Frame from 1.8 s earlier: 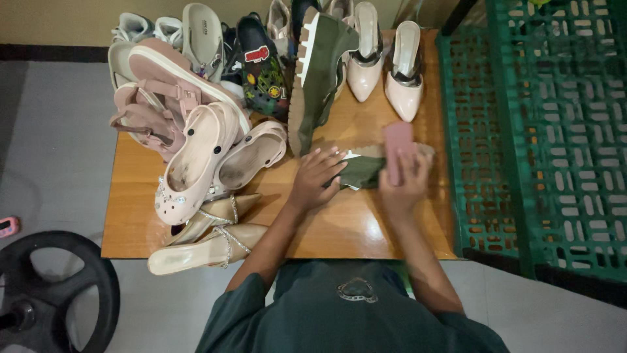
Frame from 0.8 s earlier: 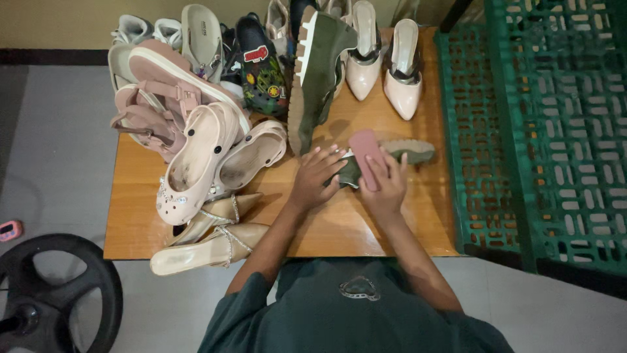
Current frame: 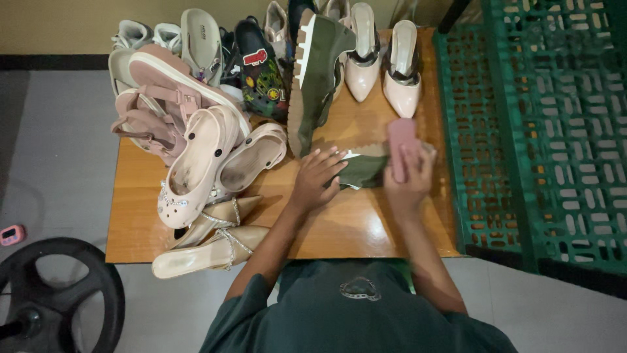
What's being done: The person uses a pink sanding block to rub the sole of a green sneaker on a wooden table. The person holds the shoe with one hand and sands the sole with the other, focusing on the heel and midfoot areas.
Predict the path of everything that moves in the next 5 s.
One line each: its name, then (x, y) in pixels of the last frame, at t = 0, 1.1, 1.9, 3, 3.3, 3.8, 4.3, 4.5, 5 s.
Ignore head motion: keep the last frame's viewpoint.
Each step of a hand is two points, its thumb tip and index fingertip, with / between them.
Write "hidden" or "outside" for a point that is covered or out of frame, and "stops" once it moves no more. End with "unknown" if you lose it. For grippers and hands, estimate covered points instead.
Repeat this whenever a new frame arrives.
pink sanding block: (404, 149) (381, 158) (379, 155) (412, 152) (375, 158) (376, 157) (382, 156) (415, 149) (415, 149)
right hand: (391, 163)/(402, 147) (375, 171)/(382, 156) (376, 169)/(383, 155) (400, 164)/(407, 152) (374, 170)/(378, 158) (374, 172)/(377, 161) (376, 172)/(380, 161) (402, 161)/(409, 150) (403, 160)/(410, 150)

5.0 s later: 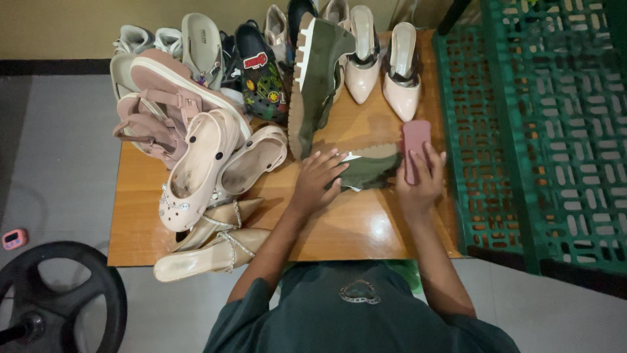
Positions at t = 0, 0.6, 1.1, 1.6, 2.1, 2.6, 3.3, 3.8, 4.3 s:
pink sanding block: (417, 150) (421, 148) (415, 149) (412, 153) (413, 152) (417, 151) (385, 155) (388, 154) (391, 155)
right hand: (405, 161)/(412, 151) (406, 159)/(415, 150) (403, 164)/(411, 152) (398, 165)/(405, 154) (400, 163)/(406, 154) (404, 163)/(412, 152) (374, 168)/(385, 153) (377, 168)/(389, 152) (381, 167)/(390, 153)

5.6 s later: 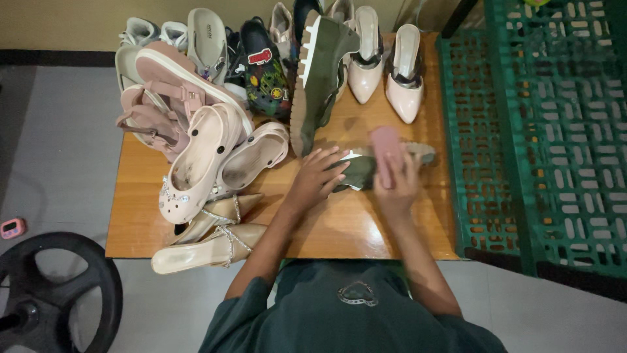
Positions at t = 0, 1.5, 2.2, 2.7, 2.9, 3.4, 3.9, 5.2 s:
pink sanding block: (387, 155) (410, 153) (381, 155) (381, 165) (336, 157) (336, 148) (331, 152) (358, 157)
green sneaker with tan sole: (318, 80) (318, 80) (318, 80) (318, 80) (318, 80) (325, 78) (328, 83) (346, 99)
left hand: (342, 179)/(348, 166) (343, 178)/(349, 165) (344, 177)/(349, 160) (375, 181)/(381, 143) (345, 169)/(336, 138) (342, 165)/(337, 140) (337, 168)/(329, 144) (363, 177)/(359, 151)
right hand: (382, 171)/(388, 153) (397, 167)/(409, 149) (375, 172)/(381, 155) (374, 174)/(391, 143) (372, 171)/(391, 139) (379, 171)/(395, 143) (390, 160)/(396, 148) (390, 160)/(395, 144)

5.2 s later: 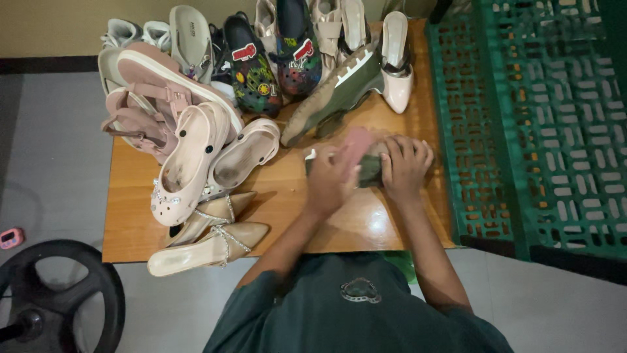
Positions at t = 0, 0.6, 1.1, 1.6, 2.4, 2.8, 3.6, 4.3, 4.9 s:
pink sanding block: (351, 151) (326, 149) (326, 150) (324, 150) (358, 151) (344, 150) (320, 147) (341, 152) (358, 160)
left hand: (356, 171)/(351, 145) (330, 169)/(324, 143) (330, 168)/(325, 142) (329, 168)/(322, 143) (359, 169)/(354, 145) (346, 167)/(340, 143) (328, 166)/(321, 143) (347, 168)/(339, 142) (358, 178)/(354, 152)

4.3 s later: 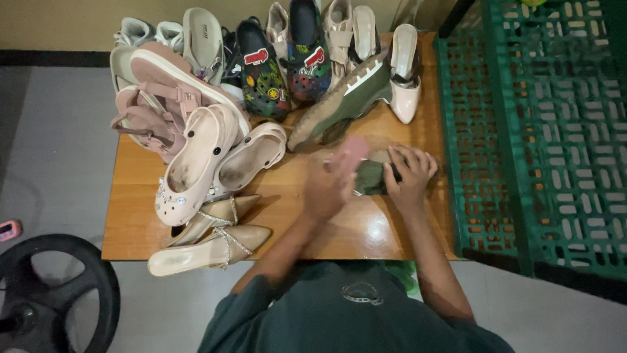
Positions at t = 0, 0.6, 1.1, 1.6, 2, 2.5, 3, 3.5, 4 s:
pink sanding block: (348, 159) (364, 168) (364, 162) (362, 160) (363, 161) (363, 161) (357, 160) (356, 163) (350, 160)
left hand: (353, 175)/(346, 149) (364, 185)/(360, 159) (365, 182)/(363, 156) (365, 180)/(363, 154) (367, 179)/(363, 153) (363, 180)/(358, 156) (358, 179)/(353, 153) (357, 180)/(353, 155) (352, 177)/(348, 152)
right hand: (387, 164)/(391, 148) (387, 165)/(390, 151) (385, 166)/(391, 152) (386, 165)/(391, 150) (386, 167)/(390, 150) (385, 167)/(390, 150) (369, 179)/(391, 148) stops

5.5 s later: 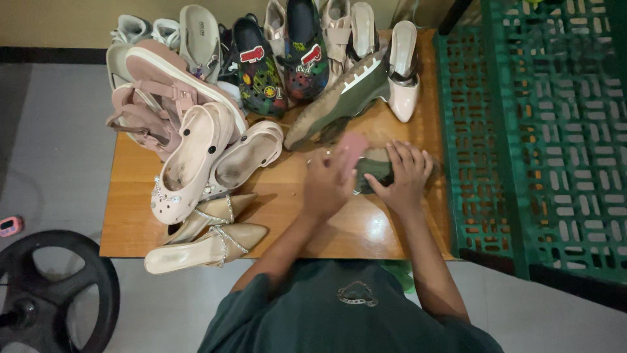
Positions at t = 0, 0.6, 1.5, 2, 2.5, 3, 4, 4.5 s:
pink sanding block: (348, 156) (362, 157) (360, 158) (353, 156) (347, 155) (335, 152) (321, 152) (331, 156)
left hand: (351, 174)/(345, 149) (365, 179)/(359, 151) (362, 176)/(355, 149) (357, 175)/(351, 149) (352, 173)/(346, 147) (341, 170)/(335, 146) (327, 169)/(320, 145) (336, 174)/(332, 148)
right hand: (367, 175)/(389, 144) (368, 174)/(390, 143) (359, 190)/(390, 143) (361, 191)/(389, 142) (369, 188)/(389, 143) stops

